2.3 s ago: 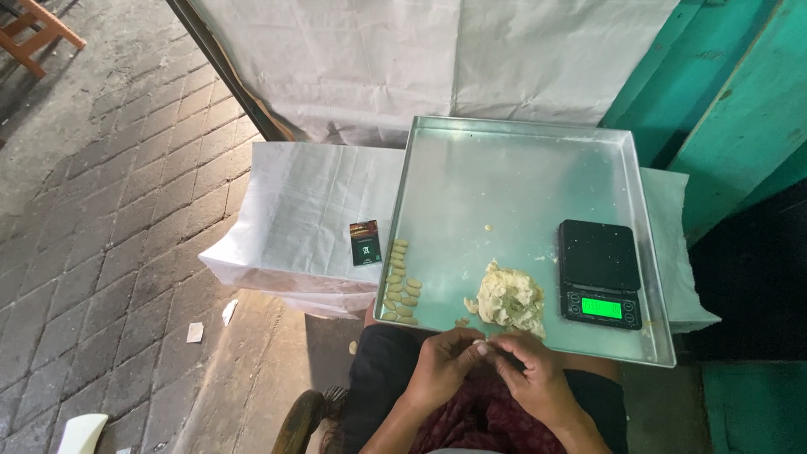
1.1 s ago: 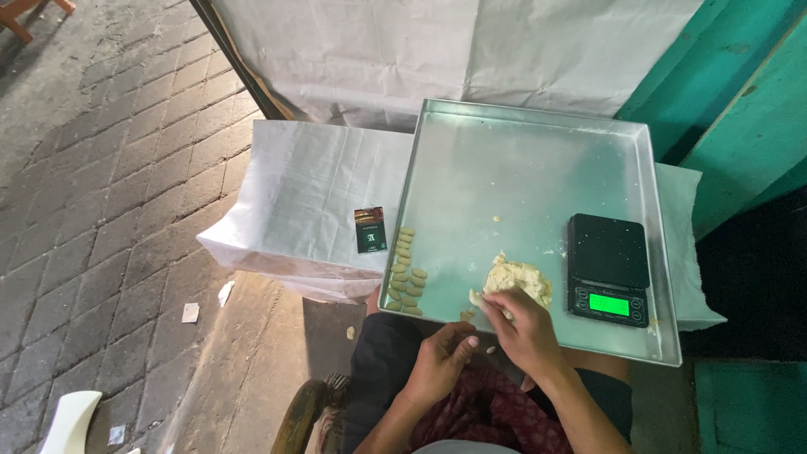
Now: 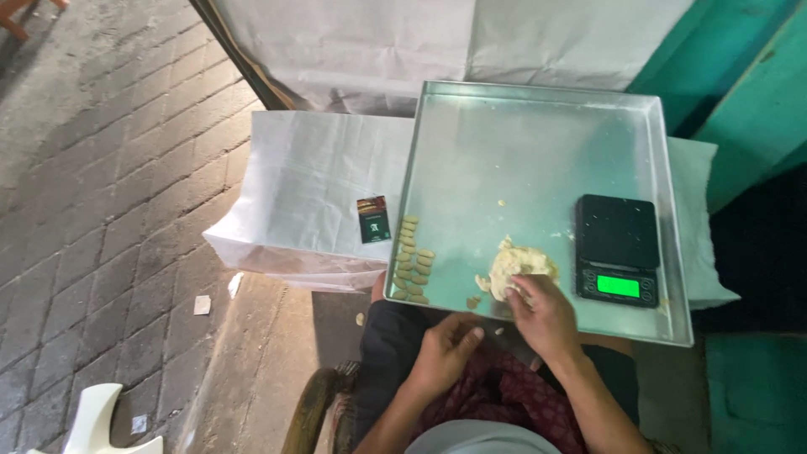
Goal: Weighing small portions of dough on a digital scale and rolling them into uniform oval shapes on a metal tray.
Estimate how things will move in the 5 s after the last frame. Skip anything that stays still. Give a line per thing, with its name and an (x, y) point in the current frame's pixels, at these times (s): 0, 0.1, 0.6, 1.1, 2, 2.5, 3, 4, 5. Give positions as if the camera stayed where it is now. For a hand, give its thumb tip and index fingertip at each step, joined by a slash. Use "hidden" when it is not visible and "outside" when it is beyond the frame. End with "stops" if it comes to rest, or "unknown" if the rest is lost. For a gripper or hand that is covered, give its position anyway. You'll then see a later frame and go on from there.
small dough portion: hidden hidden hidden hidden hidden (532, 295) (541, 291) (535, 291) (626, 235)
left hand: (481, 331)/(481, 320) (484, 321)/(484, 311) (497, 290)/(509, 275) (496, 283)/(507, 272) (493, 284)/(504, 268) (497, 285)/(502, 270) (525, 282)/(524, 277) (540, 300)/(523, 269) (500, 302)/(501, 298)
right hand: (509, 291)/(509, 277) (531, 297)/(533, 283) (505, 299)/(519, 273) (507, 296)/(517, 287) (509, 301)/(513, 295) (527, 302)/(527, 299) (550, 295)/(539, 287) (542, 300)/(540, 291) (589, 336)/(593, 351)

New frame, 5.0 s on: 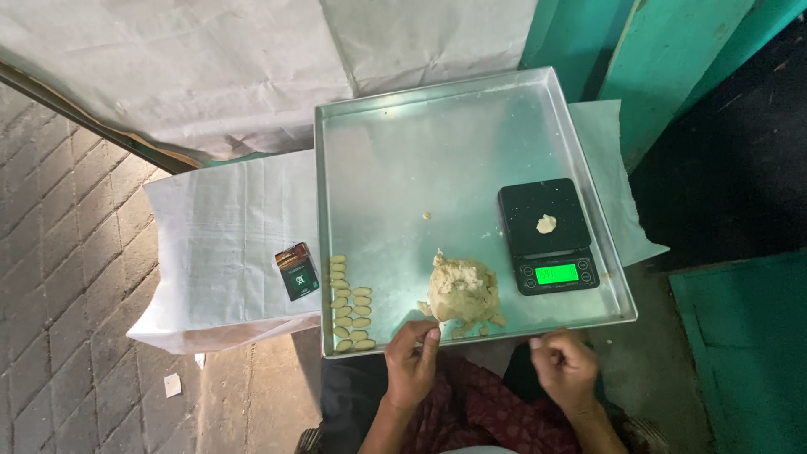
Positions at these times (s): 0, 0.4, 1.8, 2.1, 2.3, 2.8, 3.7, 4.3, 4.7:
small dough portion: (546, 224) (546, 224) (546, 231) (525, 264) (471, 318) (460, 323) hidden hidden hidden
left hand: (436, 334)/(439, 325) (452, 328)/(452, 318) (448, 334)/(448, 319) (452, 330)/(455, 311) (464, 318)/(486, 309) (453, 326)/(450, 310) (477, 345)/(475, 297) (445, 351)/(448, 294) (464, 401)/(458, 304)
right hand: (534, 340)/(542, 355) (476, 316)/(470, 303) (547, 236)/(551, 221) (529, 266)/(531, 252) (481, 321)/(474, 313) (462, 331)/(457, 318) (468, 299)/(462, 253) (459, 364)/(463, 287) (472, 378)/(458, 285)

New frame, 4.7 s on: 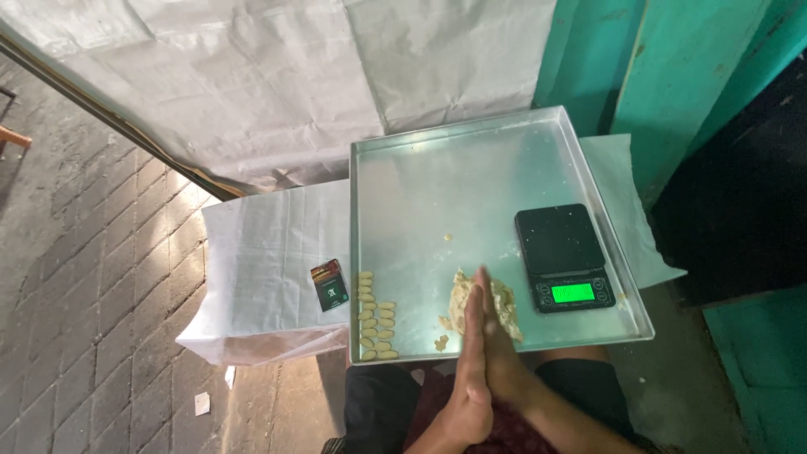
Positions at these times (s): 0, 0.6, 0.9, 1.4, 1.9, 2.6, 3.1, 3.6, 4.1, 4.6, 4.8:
left hand: (471, 376)/(468, 299) (477, 349)/(460, 285) (467, 379)/(462, 292) (462, 361)/(451, 284) (480, 369)/(468, 288) (478, 372)/(466, 288) (475, 377)/(460, 292) (479, 383)/(469, 300) (417, 370)/(430, 316) (434, 330)/(490, 322) (477, 365)/(502, 333)
right hand: (478, 354)/(467, 280) (487, 393)/(475, 316) (483, 384)/(473, 312) (499, 377)/(485, 311) (518, 390)/(503, 328) (500, 376)/(489, 322) (499, 379)/(484, 311) (529, 427)/(505, 314) (409, 427)/(412, 317) (405, 445)/(414, 329) (425, 387)/(428, 301)

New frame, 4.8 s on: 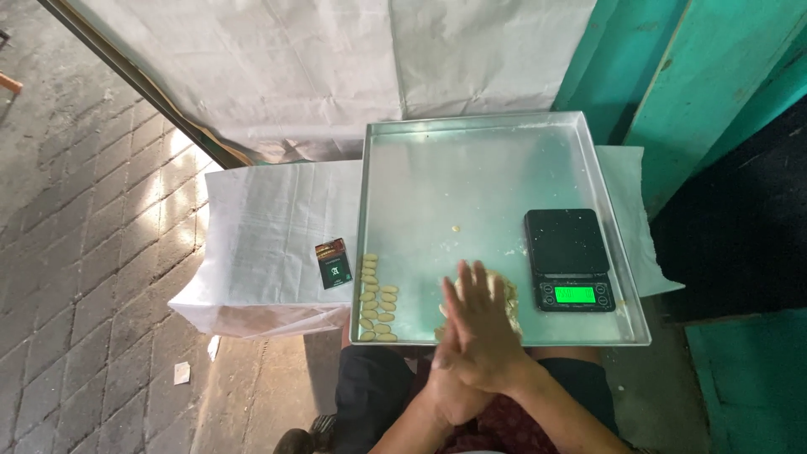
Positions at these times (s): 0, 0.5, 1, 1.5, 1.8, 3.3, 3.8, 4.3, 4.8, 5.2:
small dough portion: hidden hidden hidden hidden hidden hidden (468, 333) (446, 339) (403, 319) (403, 285)
left hand: (481, 354)/(508, 325) (510, 368)/(482, 282) (539, 409)/(517, 306) (516, 373)/(493, 290) (495, 340)/(476, 284) (451, 300)/(488, 272) (431, 291)/(471, 297) (406, 317)/(447, 309) (366, 323)/(404, 303) (378, 320)/(403, 303)
right hand: (435, 368)/(446, 284) (523, 307)/(485, 271) (542, 304)/(494, 274) (538, 308)/(523, 260) (527, 313)/(515, 263) (473, 288)/(492, 250) (472, 355)/(467, 307) (451, 347)/(443, 336) (406, 315)/(397, 317) (400, 287)/(399, 284)

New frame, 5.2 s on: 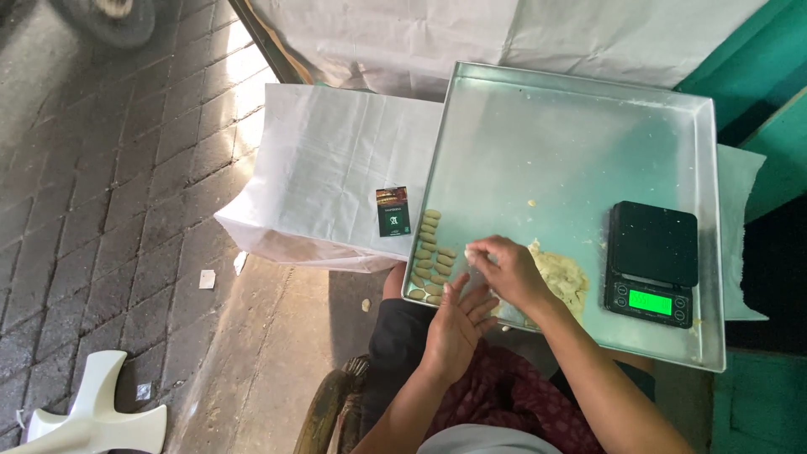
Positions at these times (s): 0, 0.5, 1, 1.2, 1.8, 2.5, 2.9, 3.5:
small dough portion: (472, 255) (446, 241) stops
small dough portion: hidden hidden hidden hidden hidden hidden (557, 313) (603, 308)
left hand: (445, 287)/(465, 272) (453, 295)/(480, 293) (501, 300)/(501, 288) (530, 292)/(522, 265) (528, 287)/(528, 271) (533, 282)/(527, 266) stops
right hand: (468, 256)/(465, 251) (451, 240)/(441, 235) (553, 289)/(553, 276) (577, 307)/(576, 296) (535, 311)/(539, 297) (544, 313)/(546, 307) (554, 322)/(558, 313) (610, 310)/(612, 303)

